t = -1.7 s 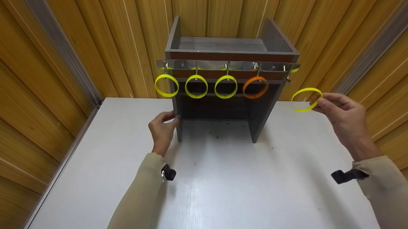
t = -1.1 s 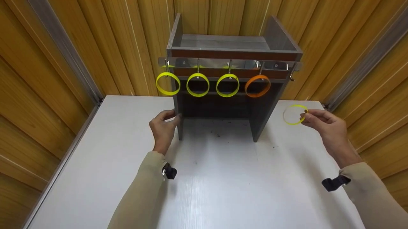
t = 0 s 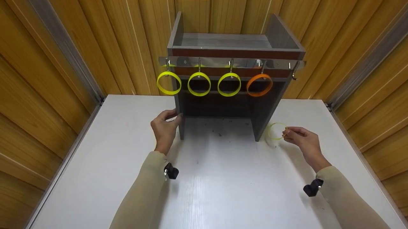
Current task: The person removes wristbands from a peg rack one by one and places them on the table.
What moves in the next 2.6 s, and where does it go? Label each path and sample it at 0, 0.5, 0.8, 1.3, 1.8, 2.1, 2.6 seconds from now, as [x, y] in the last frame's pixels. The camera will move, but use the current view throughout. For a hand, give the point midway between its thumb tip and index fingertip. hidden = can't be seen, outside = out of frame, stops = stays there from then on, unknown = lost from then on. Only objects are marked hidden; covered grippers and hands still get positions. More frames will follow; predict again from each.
yellow wristband: [277, 132] [272, 138] [272, 141] stops
right hand: [290, 133] [285, 138] [284, 141] [283, 145] [289, 142] [294, 132] [298, 117]

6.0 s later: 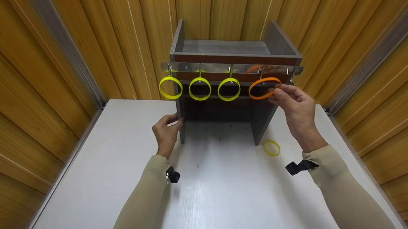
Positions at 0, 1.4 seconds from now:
orange wristband: [265, 88] [285, 105]
right hand: [280, 92] [300, 110]

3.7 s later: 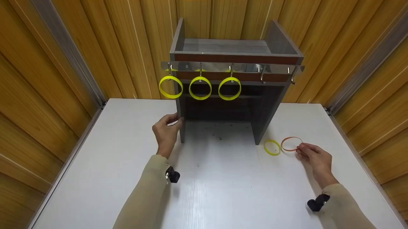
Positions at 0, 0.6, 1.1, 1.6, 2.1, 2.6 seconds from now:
right hand: [304, 147] [303, 151] [304, 150] [308, 134] [301, 123] [290, 114]

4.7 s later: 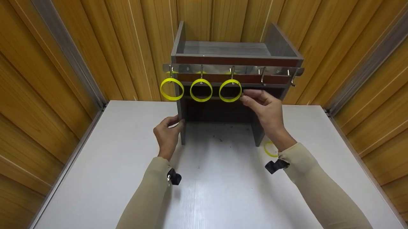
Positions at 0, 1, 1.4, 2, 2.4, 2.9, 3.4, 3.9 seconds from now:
yellow wristband: [231, 91] [230, 91] [232, 90] [240, 93] [244, 95] [256, 101] [269, 109] [283, 115]
right hand: [247, 98] [244, 93] [246, 93] [254, 97] [258, 99] [270, 105] [283, 113] [296, 120]

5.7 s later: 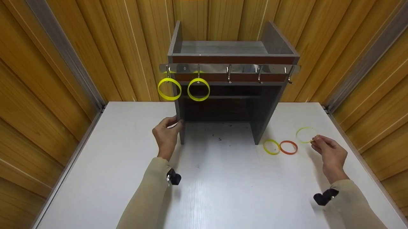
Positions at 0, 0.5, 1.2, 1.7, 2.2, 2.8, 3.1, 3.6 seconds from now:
yellow wristband: [307, 135] [306, 141] [307, 144] [306, 147] [306, 148] stops
right hand: [320, 138] [319, 144] [317, 149] [317, 153] [317, 147] [309, 128] [301, 123] [289, 117]

